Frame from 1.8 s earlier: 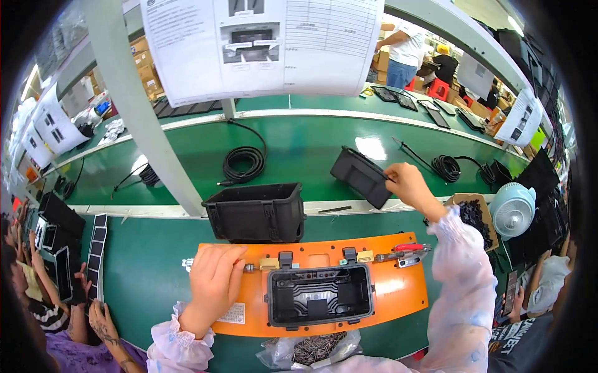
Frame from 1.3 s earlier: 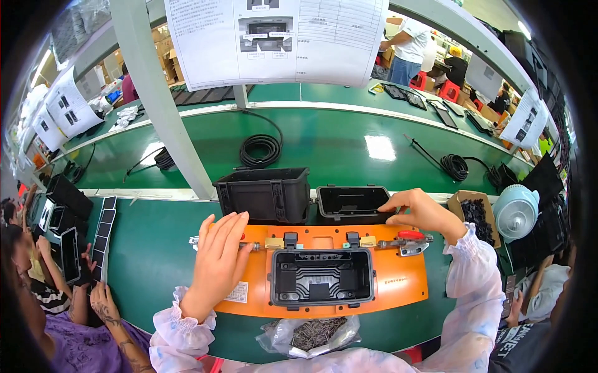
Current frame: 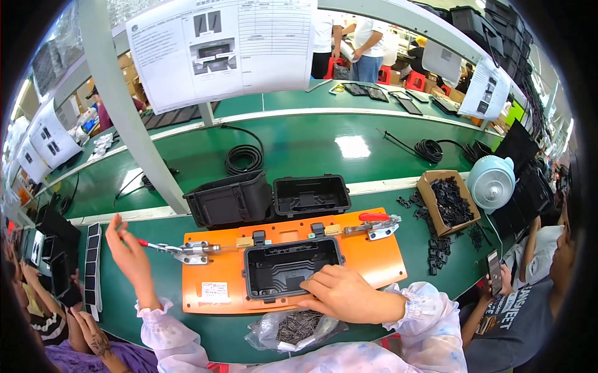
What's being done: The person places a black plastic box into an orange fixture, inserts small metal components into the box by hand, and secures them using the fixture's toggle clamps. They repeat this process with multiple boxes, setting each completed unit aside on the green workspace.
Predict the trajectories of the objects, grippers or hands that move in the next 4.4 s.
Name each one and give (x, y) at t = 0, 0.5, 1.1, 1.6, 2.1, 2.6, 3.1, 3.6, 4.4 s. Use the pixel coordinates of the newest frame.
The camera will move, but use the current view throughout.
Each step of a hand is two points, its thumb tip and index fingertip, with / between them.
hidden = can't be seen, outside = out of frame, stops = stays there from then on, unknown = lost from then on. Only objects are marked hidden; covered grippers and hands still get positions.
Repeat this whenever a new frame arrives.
black plastic box: (292, 269) (292, 269) (294, 268) (321, 209) (342, 147) (366, 146) stops
black plastic box: (229, 199) (229, 199) (229, 199) (202, 175) (289, 255) (286, 262) (293, 259) (297, 255) (292, 266)
red-handled toggle clamp lever: (374, 217) (406, 204) (423, 212) stops
left hand: (122, 229)/(116, 215) (132, 246)/(132, 234) (223, 208)/(216, 178) (192, 191)/(189, 173) (297, 295)/(310, 271) (290, 308)/(306, 283) (290, 292)/(303, 275) (290, 276)/(291, 265) (300, 304)/(298, 287)
right hand: (307, 303)/(310, 288) (413, 180)/(411, 174) (311, 303)/(306, 284) (350, 246)/(348, 232) (351, 154)/(350, 148) (401, 143)/(401, 129) (432, 237)/(435, 231) (405, 250)/(413, 235) (406, 234)/(409, 225)

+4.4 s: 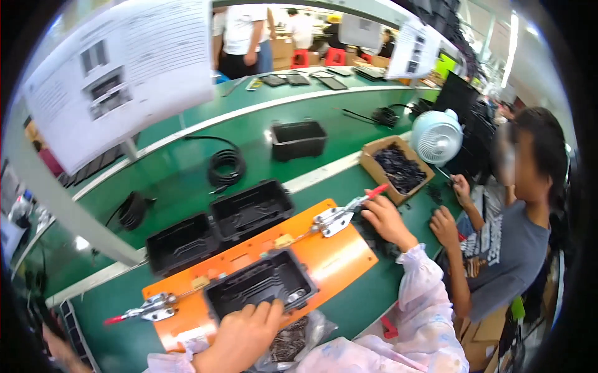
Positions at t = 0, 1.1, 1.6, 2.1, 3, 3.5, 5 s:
small black plastic latch: hidden hidden hidden (218, 261) (222, 264) hidden (219, 275)
left hand: (282, 322)/(273, 307) (252, 323)/(236, 287) (218, 311)/(206, 283) (184, 290)/(174, 272) (219, 292)/(214, 275) (205, 290)/(204, 272) (216, 293)/(214, 282)
right hand: (365, 214)/(365, 204) (388, 207)/(383, 207) (263, 230)/(256, 225) (212, 256)/(207, 253) (225, 274)/(214, 262) (223, 255)/(210, 259) (230, 279)/(224, 278)

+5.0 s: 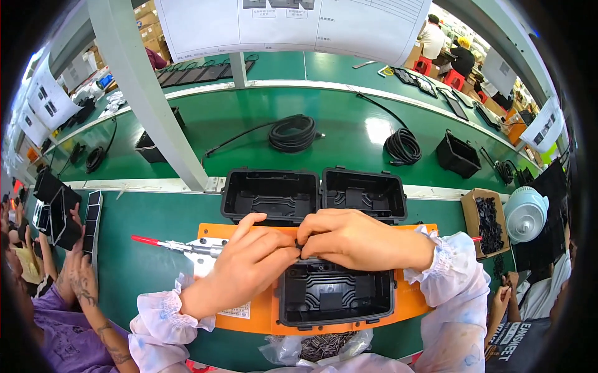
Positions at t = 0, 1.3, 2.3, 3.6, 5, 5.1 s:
small black plastic latch: hidden (373, 241) (372, 238) (371, 223) (372, 248) (371, 245)
left hand: (287, 264)/(293, 253) (278, 279)/(295, 259) (277, 279)/(295, 259) unknown
right hand: (314, 258)/(308, 254) (380, 243)/(376, 232) (372, 239)/(370, 232) (375, 224)/(370, 217) (372, 251)/(370, 244) (379, 257)/(375, 244)

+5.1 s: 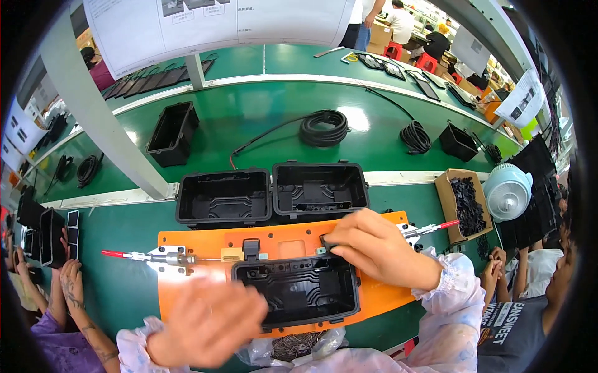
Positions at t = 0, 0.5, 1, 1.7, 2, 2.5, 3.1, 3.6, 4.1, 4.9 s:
red-handled toggle clamp lever: (448, 224) (448, 224) (448, 224) (448, 224) (448, 224) (448, 224) (448, 224) (445, 223) (441, 221) (423, 227)
left hand: (246, 325)/(256, 306) (295, 352)/(308, 337) (299, 352)/(306, 342) (286, 360)/(288, 354) (288, 352)/(292, 345) (218, 259)/(218, 252) (227, 270)/(237, 248) (352, 242)/(352, 236) (337, 261)/(345, 245) (323, 273)/(335, 252)
right hand: (341, 252)/(334, 239) (351, 267)/(331, 246) (357, 260)/(337, 245) (398, 256)/(382, 243) (400, 258)/(389, 249) (404, 245)/(395, 236) (421, 249)/(415, 239) (445, 218)/(455, 204) (447, 216)/(455, 203) (371, 229)/(376, 211)

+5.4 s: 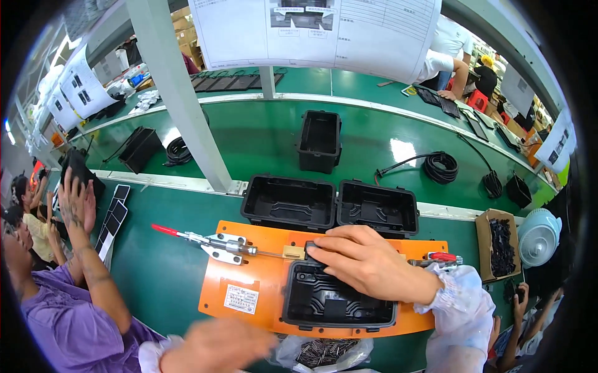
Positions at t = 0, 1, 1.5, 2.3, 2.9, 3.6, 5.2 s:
black plastic box: (338, 297) (338, 297) (338, 297) (338, 297) (339, 289) (444, 227) (436, 177)
black plastic box: (320, 141) (320, 141) (320, 141) (320, 141) (320, 141) (370, 144) (347, 291)
red-handled toggle clamp lever: (166, 230) (161, 219) (253, 250) (160, 222) (168, 232) stops
red-handled toggle clamp lever: (442, 256) (442, 256) (442, 256) (474, 250) (482, 258) stops
left hand: (255, 351)/(270, 345) (133, 203)/(144, 184) (255, 247)/(263, 229) (137, 200)/(140, 182) (278, 202)/(282, 180) (345, 155)/(348, 146) (275, 288)/(285, 283)
right hand: (329, 273)/(318, 251) (322, 281)/(313, 253) (320, 281)/(309, 256) (487, 217)/(488, 214) (354, 330)/(357, 301) (457, 270)/(464, 252) (501, 269)/(504, 253)

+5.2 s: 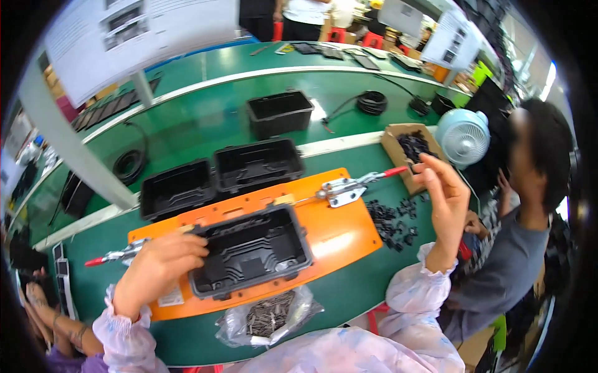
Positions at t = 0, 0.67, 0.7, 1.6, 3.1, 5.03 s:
left hand: (192, 273)/(197, 266) (262, 348)/(275, 337) (263, 345)/(274, 334) (271, 333)/(276, 327) (237, 331)/(245, 320) (183, 255)/(185, 241)
right hand: (422, 174)/(418, 158) (377, 203)/(375, 198) (379, 202)/(376, 198) (398, 196)/(391, 193) (227, 188)/(218, 182) (205, 232)/(196, 224)

